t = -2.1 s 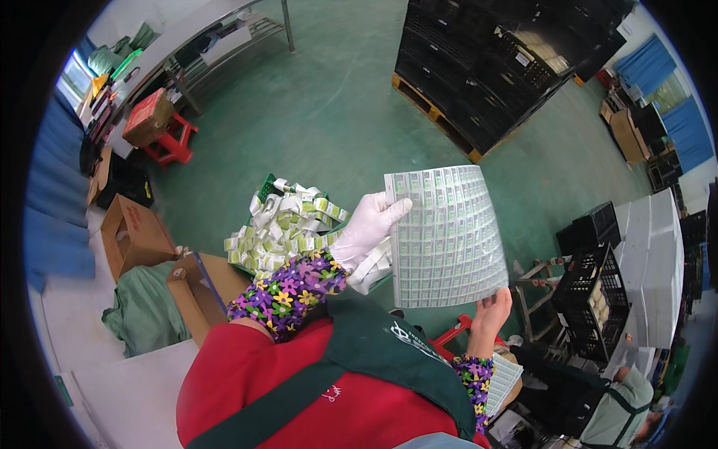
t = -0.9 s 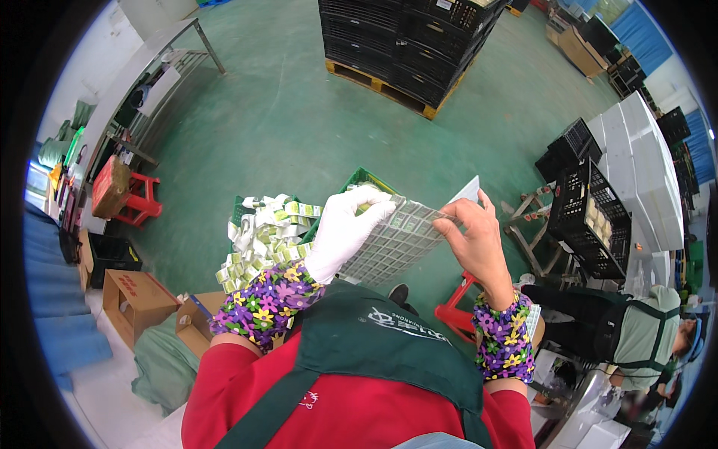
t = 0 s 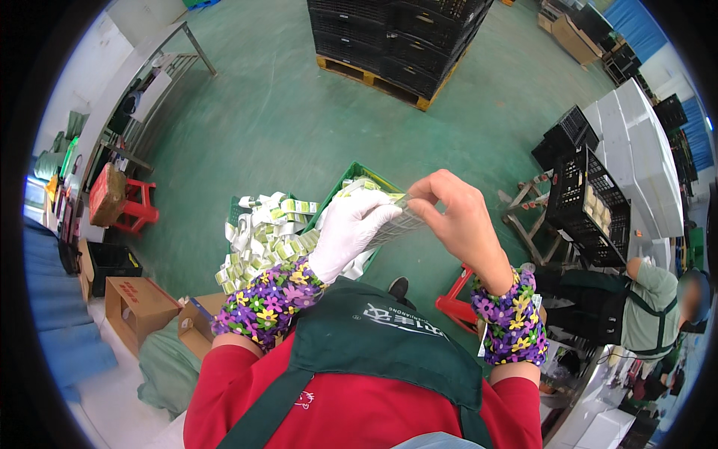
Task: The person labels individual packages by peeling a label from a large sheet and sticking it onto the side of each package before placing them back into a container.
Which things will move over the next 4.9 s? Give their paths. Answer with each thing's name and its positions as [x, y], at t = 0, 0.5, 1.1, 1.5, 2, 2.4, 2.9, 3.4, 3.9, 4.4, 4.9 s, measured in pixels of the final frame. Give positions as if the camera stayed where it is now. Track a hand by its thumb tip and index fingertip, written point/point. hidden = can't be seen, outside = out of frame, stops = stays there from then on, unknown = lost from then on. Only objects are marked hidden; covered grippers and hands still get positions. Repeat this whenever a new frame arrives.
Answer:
sheet of small green stickers: [397, 226] [393, 236] [405, 252] [397, 240] [409, 234] [386, 235] [384, 230] [383, 236] [389, 234] [394, 238] [399, 236]
long strip of green and white labels: [376, 193] [391, 200] [395, 179] [383, 191] [390, 191] [363, 188] [361, 192] [366, 191] [369, 198] [357, 171] [377, 187]
small green sticker: hidden [434, 171] [390, 139] [397, 188] hidden hidden hidden hidden hidden hidden hidden
small green sticker: hidden [453, 204] hidden hidden hidden [397, 181] [392, 184] [387, 187] hidden hidden hidden
left hand: [392, 211]/[393, 208] [392, 218]/[396, 213] [401, 235]/[406, 230] [393, 225]/[396, 216] [397, 232]/[398, 224] [379, 220]/[381, 215] [373, 226]/[375, 216] [379, 223]/[382, 215] [381, 228]/[382, 221] [378, 204]/[380, 182] [380, 209]/[381, 196]
right hand: [415, 208]/[416, 193] [445, 160]/[439, 172] [396, 130]/[397, 143] [405, 178]/[406, 191] [392, 196]/[396, 197] [405, 168]/[403, 160] [379, 183]/[387, 180] [393, 177]/[394, 155] [384, 186]/[383, 173] [421, 221]/[426, 220] [433, 227]/[436, 223]

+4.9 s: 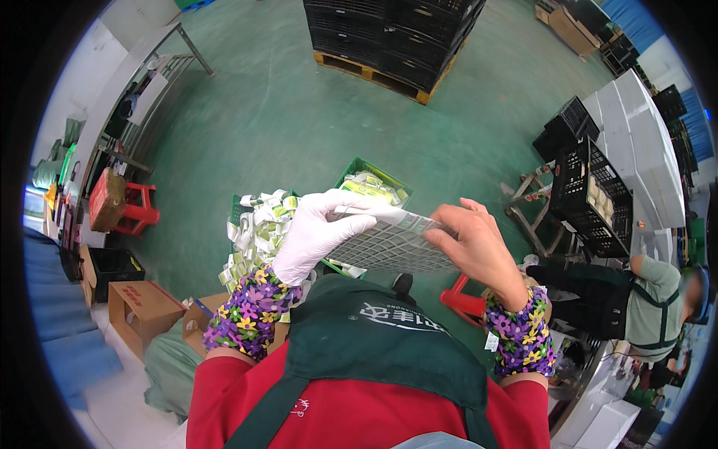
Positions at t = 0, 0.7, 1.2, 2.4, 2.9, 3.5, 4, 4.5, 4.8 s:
sheet of small green stickers: [393, 244] [382, 250] [380, 248] [377, 240] [400, 255] [389, 238] [400, 256] [393, 252] [389, 245]
long strip of green and white labels: [370, 192] [376, 195] [376, 193] [367, 192] [386, 174] [357, 196] [384, 175] [362, 204] [364, 203]
small green sticker: hidden hidden hidden [430, 182] [394, 104] hidden hidden hidden hidden
left hand: [371, 216]/[373, 201] [371, 214]/[377, 210] [364, 212]/[372, 208] [380, 230]/[384, 215] [378, 260]/[380, 251] [379, 245]/[382, 230] [381, 263]/[381, 254] [380, 250]/[381, 239] [380, 249]/[381, 240]
right hand: [429, 233]/[433, 228] [426, 229]/[434, 224] [441, 219]/[453, 221] [437, 176]/[435, 189] [405, 98]/[403, 110] [377, 191]/[382, 205] [403, 143]/[396, 153] [389, 189]/[390, 179] [388, 194]/[396, 184]

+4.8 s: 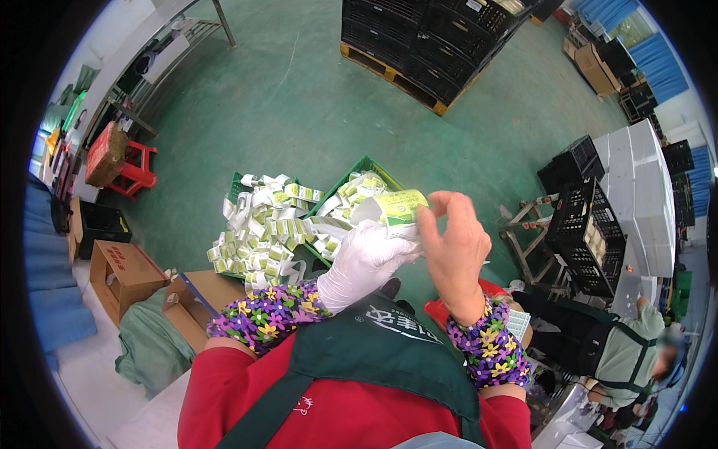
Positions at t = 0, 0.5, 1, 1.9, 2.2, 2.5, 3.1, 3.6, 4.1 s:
sheet of small green stickers: [417, 254] [442, 288] [424, 284] [421, 266] [435, 270] [422, 261] [420, 277] [411, 284] [387, 272]
long strip of green and white labels: [402, 210] [429, 197] [418, 197] [395, 223] [400, 222] [382, 212] [425, 175] [442, 204] [398, 198]
left hand: [408, 256]/[411, 248] [423, 279]/[423, 271] [413, 265]/[413, 257] [411, 264]/[412, 256] [414, 259]/[416, 246] [402, 235]/[408, 222] [432, 267]/[455, 199] [446, 258]/[450, 235] [418, 232]/[421, 208]
right hand: [429, 206]/[437, 198] [453, 159]/[451, 177] [468, 165]/[453, 170] [424, 224]/[425, 203] [436, 222]/[437, 200] [440, 237]/[446, 211] [456, 257]/[459, 248] [463, 258]/[469, 253] [437, 229]/[443, 224]

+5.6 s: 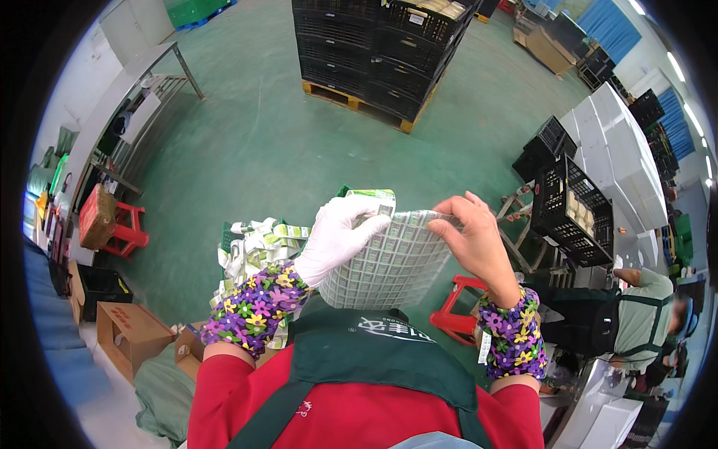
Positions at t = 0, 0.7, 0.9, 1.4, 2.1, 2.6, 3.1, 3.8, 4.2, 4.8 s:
sheet of small green stickers: [387, 258] [385, 257] [386, 261] [372, 267] [410, 247] [419, 270] [393, 250] [317, 250] [310, 254] [310, 254]
long strip of green and white labels: [372, 200] [385, 201] [382, 203] [378, 200] [386, 221] [400, 186] [376, 220] [375, 228] [383, 226] [377, 223]
small green sticker: hidden hidden hidden hidden [404, 184] [416, 126] [390, 214] hidden hidden hidden
left hand: [386, 222]/[381, 216] [386, 228]/[393, 212] [389, 232]/[393, 214] [396, 233]/[389, 223] [400, 262]/[403, 251] [395, 277]/[396, 269] [390, 266]/[390, 255] [374, 260]/[395, 244] [375, 262]/[393, 248] [369, 261]/[393, 242]
right hand: [429, 223]/[437, 220] [436, 226]/[439, 223] [435, 225]/[438, 223] [415, 222]/[412, 207] [408, 175]/[413, 181] [423, 127]/[423, 136] [397, 204]/[401, 215] [399, 207]/[409, 226] [403, 216]/[416, 233] [397, 215]/[421, 228]

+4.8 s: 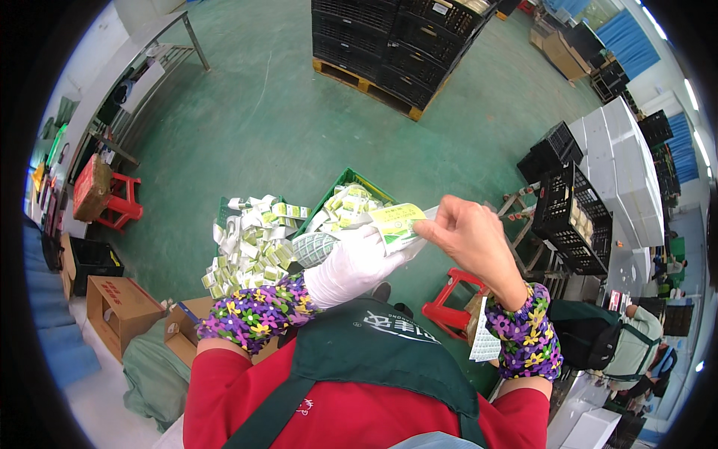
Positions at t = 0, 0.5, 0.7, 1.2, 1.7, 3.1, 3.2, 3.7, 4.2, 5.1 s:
sheet of small green stickers: [323, 248] [420, 251] [426, 276] [412, 245] [330, 247] [403, 225] [394, 227] [419, 233] [416, 243] [400, 237]
long strip of green and white labels: [398, 222] [417, 193] [427, 188] [403, 220] [404, 227] [343, 180] [337, 187] [360, 184] [370, 197] [369, 195]
left hand: [384, 260]/[412, 243] [406, 274]/[409, 265] [408, 276]/[409, 269] [402, 262]/[404, 256] [394, 265]/[418, 252] [369, 180]/[375, 178] [368, 185]/[372, 178] [389, 204]/[396, 163] [395, 200]/[401, 187] [398, 207]/[405, 208]
right hand: [422, 218]/[444, 232] [440, 166]/[443, 184] [466, 139]/[458, 151] [431, 198]/[432, 180] [420, 217]/[420, 186] [463, 232]/[470, 206] [464, 228]/[467, 213] [475, 229]/[478, 226] [451, 235]/[459, 223] [424, 222]/[428, 221]

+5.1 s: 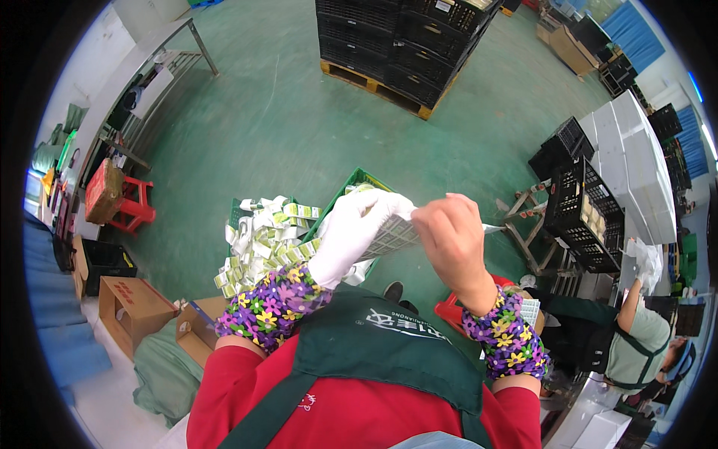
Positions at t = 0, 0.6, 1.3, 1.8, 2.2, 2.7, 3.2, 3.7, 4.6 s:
sheet of small green stickers: [395, 235] [414, 285] [406, 291] [401, 286] [388, 264] [393, 270] [391, 270] [393, 260] [391, 273]
long strip of green and white labels: [363, 193] [406, 193] [390, 240] [392, 196] [365, 213] stops
small green sticker: hidden [417, 133] [419, 172] [406, 128] [385, 221] hidden hidden hidden hidden
small green sticker: hidden [426, 164] [433, 200] [420, 163] [415, 175] [409, 188] [404, 200] hidden hidden
left hand: [393, 204]/[401, 206] [400, 267]/[403, 263] [392, 299]/[396, 284] [395, 267]/[397, 263] [382, 251]/[384, 246] [386, 257]/[389, 250] [382, 252]/[382, 246] [386, 254]/[386, 245] [387, 256]/[385, 250]
right hand: [418, 218]/[421, 217] [425, 135]/[423, 142] [427, 175]/[429, 183] [418, 132]/[418, 140] [393, 216]/[397, 227] [384, 216]/[390, 223] [415, 190]/[413, 181] [395, 207]/[402, 195] [390, 214]/[393, 192]

